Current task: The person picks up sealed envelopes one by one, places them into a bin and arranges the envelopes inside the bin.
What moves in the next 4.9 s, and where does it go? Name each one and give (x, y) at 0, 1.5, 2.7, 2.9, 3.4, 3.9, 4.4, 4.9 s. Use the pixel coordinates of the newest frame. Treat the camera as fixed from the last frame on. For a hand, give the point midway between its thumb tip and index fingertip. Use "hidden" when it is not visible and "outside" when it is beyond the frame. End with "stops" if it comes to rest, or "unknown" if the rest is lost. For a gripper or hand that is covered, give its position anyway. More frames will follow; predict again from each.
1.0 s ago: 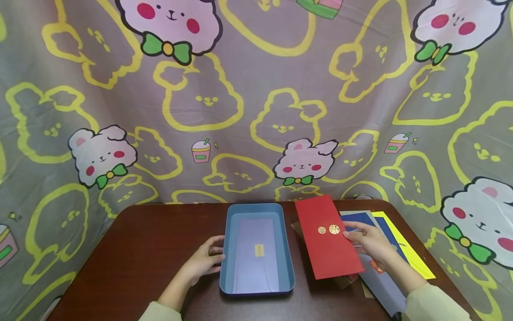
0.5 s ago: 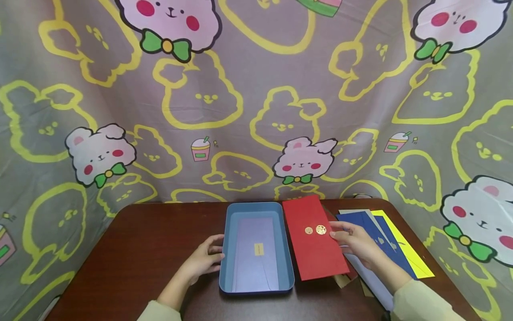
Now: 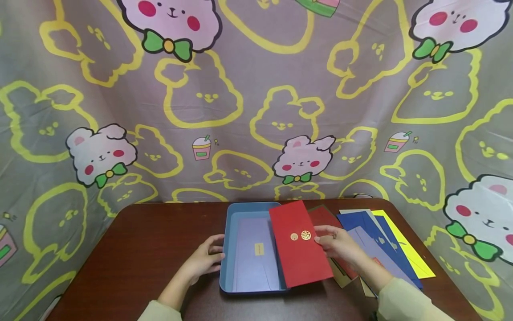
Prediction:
red envelope with gold emblems: (300, 243) (265, 245) (256, 252) stops
right hand: (314, 234) (280, 239) (277, 246) (275, 247) (283, 237) (302, 223) (327, 219) (356, 226)

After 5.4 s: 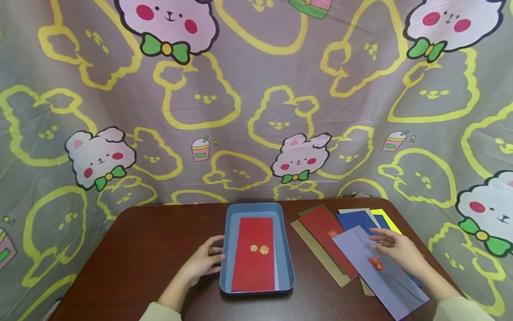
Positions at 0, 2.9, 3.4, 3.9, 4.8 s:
lavender envelope with red sticker: (377, 267) (370, 261) (363, 255) (352, 247) (341, 237)
right hand: (371, 239) (378, 260) (376, 249) (369, 242) (359, 231)

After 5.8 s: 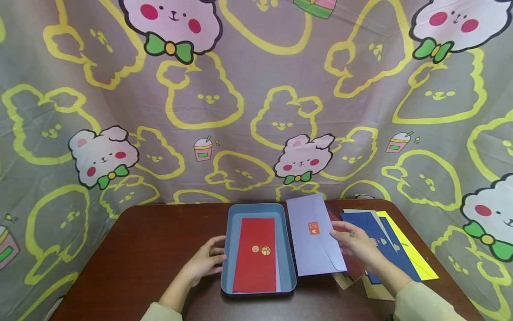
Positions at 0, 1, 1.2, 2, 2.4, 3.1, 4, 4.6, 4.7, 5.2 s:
lavender envelope with red sticker: (314, 233) (281, 240) (276, 240) (263, 245) (261, 248) (262, 252) stops
right hand: (330, 228) (296, 236) (291, 236) (278, 239) (275, 241) (279, 249) (287, 244) (301, 230) (306, 228) (336, 221)

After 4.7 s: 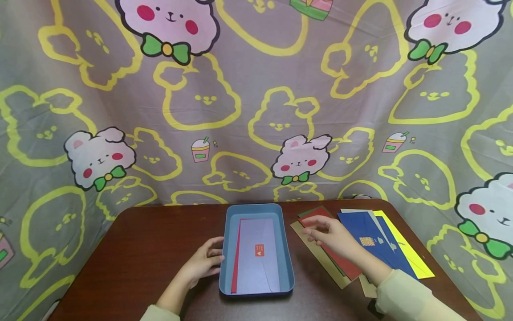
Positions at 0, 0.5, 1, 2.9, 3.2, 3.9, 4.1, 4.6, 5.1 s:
dark blue envelope with patterned sticker: (374, 244) (374, 244) (374, 244) (373, 245) (374, 244) (365, 238) (364, 237) (354, 230) (336, 224)
right hand: (304, 228) (333, 221) (370, 218) (390, 256) (392, 252) unknown

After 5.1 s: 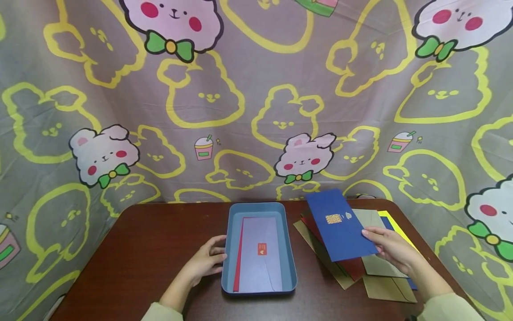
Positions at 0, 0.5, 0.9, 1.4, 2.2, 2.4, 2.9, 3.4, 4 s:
dark blue envelope with patterned sticker: (340, 224) (316, 223) (297, 232) (281, 243) (266, 250) (265, 251) (263, 253) stops
right hand: (361, 232) (335, 234) (316, 243) (299, 255) (283, 260) (281, 260) (284, 261) (295, 257) (312, 241)

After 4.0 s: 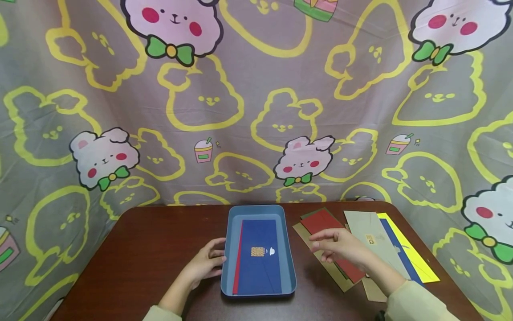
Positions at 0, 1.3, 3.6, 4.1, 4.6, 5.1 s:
pale beige envelope with gold sticker: (377, 243) (377, 243) hidden (366, 240) (361, 233) (339, 230)
right hand: (311, 243) (369, 245) unknown

